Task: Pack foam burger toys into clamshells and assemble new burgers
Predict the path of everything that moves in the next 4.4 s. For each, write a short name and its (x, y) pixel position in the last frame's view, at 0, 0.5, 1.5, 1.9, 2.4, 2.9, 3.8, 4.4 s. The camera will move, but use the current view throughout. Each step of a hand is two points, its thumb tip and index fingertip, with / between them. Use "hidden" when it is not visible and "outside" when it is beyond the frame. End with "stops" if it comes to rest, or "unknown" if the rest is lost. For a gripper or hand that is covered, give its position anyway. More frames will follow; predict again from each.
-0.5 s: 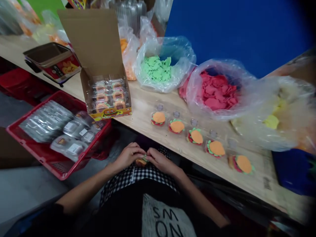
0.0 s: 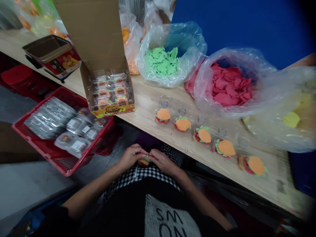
foam burger toy in clear clamshell: (144, 160) (146, 161) (142, 160) (138, 145) (148, 151) (147, 159) (145, 158) (148, 158)
left hand: (146, 155)/(147, 155) (142, 157)/(141, 156) (143, 168)/(142, 157) (136, 145)/(137, 142) (148, 154)/(141, 149) (145, 161)/(144, 158) (143, 155)/(141, 156) (147, 156)/(146, 155)
right hand: (148, 157)/(151, 161) (153, 160)/(155, 163) (145, 157)/(147, 161) (158, 144)/(155, 151) (155, 145)/(160, 151) (149, 162)/(152, 162) (147, 158)/(150, 160) (149, 159)/(150, 158)

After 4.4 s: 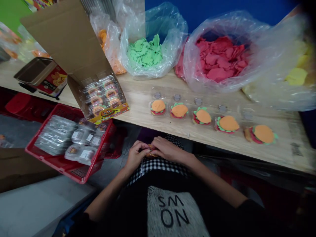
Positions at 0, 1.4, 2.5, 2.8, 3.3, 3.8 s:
foam burger toy in clear clamshell: (151, 151) (147, 147) (97, 89) (103, 97) stops
left hand: (150, 150)/(148, 150) (146, 146)/(144, 137) (102, 98)/(96, 83) (106, 97)/(107, 87) (106, 97)/(104, 82) (157, 89)/(158, 82)
right hand: (152, 152)/(153, 151) (152, 134)/(155, 138) (152, 133)/(153, 138) (153, 133)/(156, 139) (154, 133)/(156, 137) (158, 121)/(157, 118)

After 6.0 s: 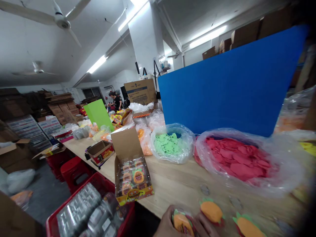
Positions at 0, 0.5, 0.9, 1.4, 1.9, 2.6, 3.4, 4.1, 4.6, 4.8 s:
foam burger toy in clear clamshell: (183, 223) outside outside outside outside outside outside outside outside outside
left hand: outside/(183, 217) outside outside outside outside outside outside outside outside outside

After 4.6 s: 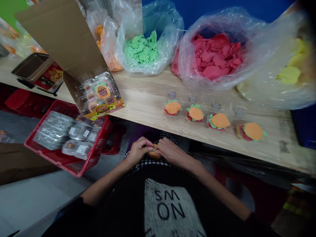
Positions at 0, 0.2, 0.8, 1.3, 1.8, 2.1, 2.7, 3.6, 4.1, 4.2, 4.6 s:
foam burger toy in clear clamshell: (155, 152) (155, 153) (154, 153) (152, 150) (149, 152) (147, 150) (145, 145) (156, 127) (177, 111) (179, 111) (180, 109)
left hand: (153, 148)/(153, 148) (154, 149)/(154, 150) (153, 149)/(153, 150) (149, 148)/(151, 149) (147, 150)/(147, 152) (144, 148)/(145, 149) (146, 147)/(143, 137) (156, 126)/(155, 117) (176, 111)/(177, 106) (177, 112)/(178, 105) (176, 111)/(178, 103)
right hand: (155, 151)/(159, 154) (155, 152)/(158, 156) (154, 152)/(157, 154) (156, 151)/(160, 153) (151, 152)/(153, 156) (152, 150)/(154, 152) (147, 133)/(151, 140) (189, 114)/(183, 122) outside outside outside

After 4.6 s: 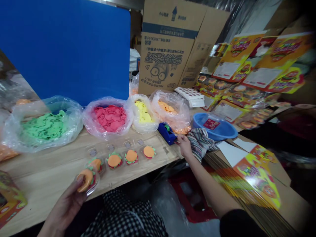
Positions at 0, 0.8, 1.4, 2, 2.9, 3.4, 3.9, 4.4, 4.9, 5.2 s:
foam burger toy in clear clamshell: (86, 180) (79, 177) (61, 196) (54, 203) outside outside stops
foam burger toy in clear clamshell: (96, 165) (96, 165) (96, 165) (96, 165) (96, 165) (96, 165) (96, 165) (86, 176) (77, 186) (77, 196)
left hand: (86, 183)/(87, 174) (72, 178)/(75, 174) (32, 213)/(35, 209) (23, 223)/(29, 214) outside (73, 159)/(73, 153) (72, 172)/(74, 167) (81, 176)/(81, 164) (75, 189)/(72, 179) (74, 201)/(75, 189)
right hand: (177, 136)/(178, 140) (103, 174)/(107, 159) (65, 198)/(81, 183) (56, 208)/(60, 209) (68, 209)/(75, 211) (96, 193)/(98, 189) (89, 188)/(91, 181) (86, 190)/(90, 178) (85, 179)/(86, 180) (79, 183)/(82, 188)

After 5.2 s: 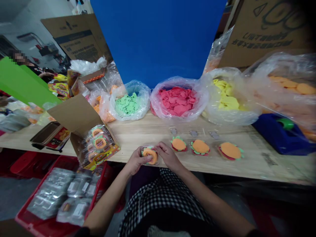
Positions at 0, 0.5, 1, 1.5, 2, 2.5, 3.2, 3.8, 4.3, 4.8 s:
foam burger toy in clear clamshell: (150, 155) (147, 150) (148, 153) (159, 192) (161, 192) (162, 192) (170, 194) (170, 201) stops
left hand: (152, 158)/(150, 150) (148, 148)/(149, 145) (152, 156)/(149, 147) (162, 207)/(161, 188) unknown
right hand: (154, 147)/(156, 152) (156, 150)/(159, 156) (158, 153)/(160, 158) (156, 182)/(158, 188) unknown

